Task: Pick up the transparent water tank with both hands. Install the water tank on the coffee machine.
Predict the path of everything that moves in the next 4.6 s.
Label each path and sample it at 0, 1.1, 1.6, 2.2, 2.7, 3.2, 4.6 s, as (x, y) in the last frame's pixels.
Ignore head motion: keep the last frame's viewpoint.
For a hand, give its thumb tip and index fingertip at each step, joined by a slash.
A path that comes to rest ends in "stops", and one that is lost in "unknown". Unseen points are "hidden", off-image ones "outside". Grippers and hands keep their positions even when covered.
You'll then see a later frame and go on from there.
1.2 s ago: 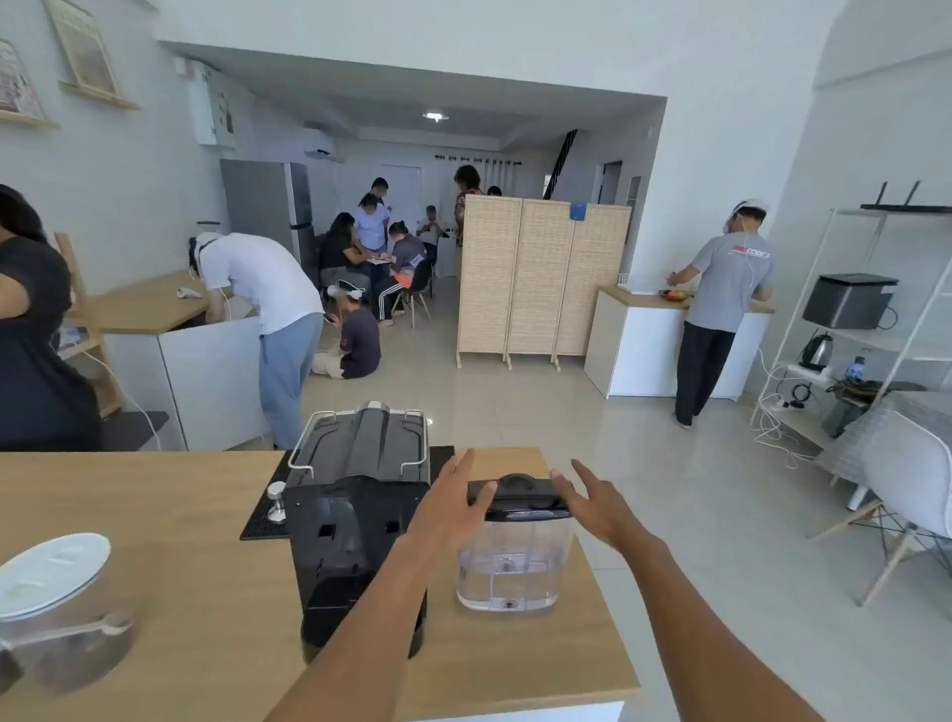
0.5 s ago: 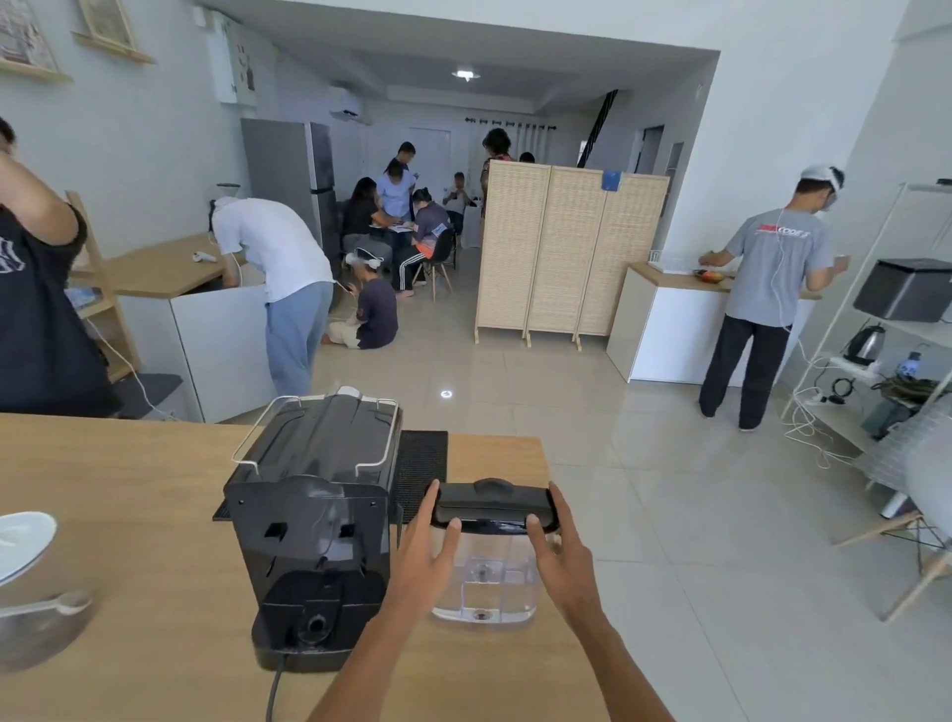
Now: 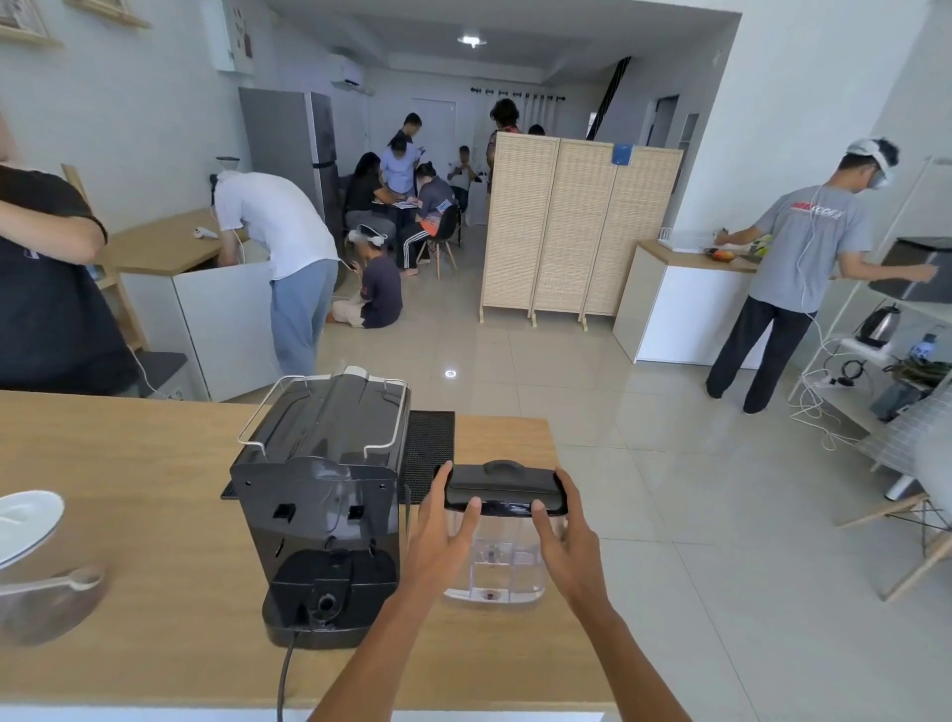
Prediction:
transparent water tank with black lid: (500, 533) (500, 528) (500, 533) (379, 583) (262, 580) (247, 564) (273, 553)
left hand: (480, 498)/(451, 457) (493, 504)/(456, 447) (488, 492)/(455, 428) (377, 522)/(339, 443) (255, 524)/(231, 446) (242, 513)/(219, 443) (255, 517)/(236, 452)
right hand: (534, 504)/(556, 467) (522, 509)/(560, 461) (538, 500)/(582, 451) (422, 534)/(491, 464) (314, 525)/(386, 462) (292, 508)/(368, 450) (311, 508)/(380, 457)

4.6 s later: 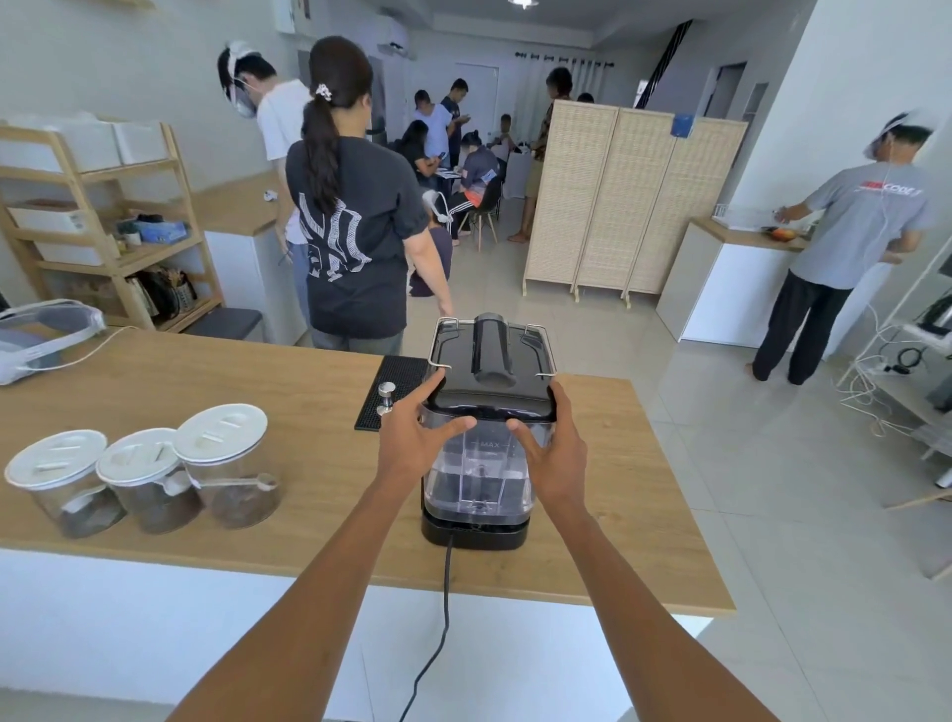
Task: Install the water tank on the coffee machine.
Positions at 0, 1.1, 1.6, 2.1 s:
left hand: (477, 418)/(442, 371) (474, 431)/(440, 382) (472, 432)/(437, 382) (443, 464)/(405, 420)
right hand: (509, 418)/(554, 383) (505, 432)/(552, 397) (502, 430)/(551, 390) (532, 455)/(571, 419)

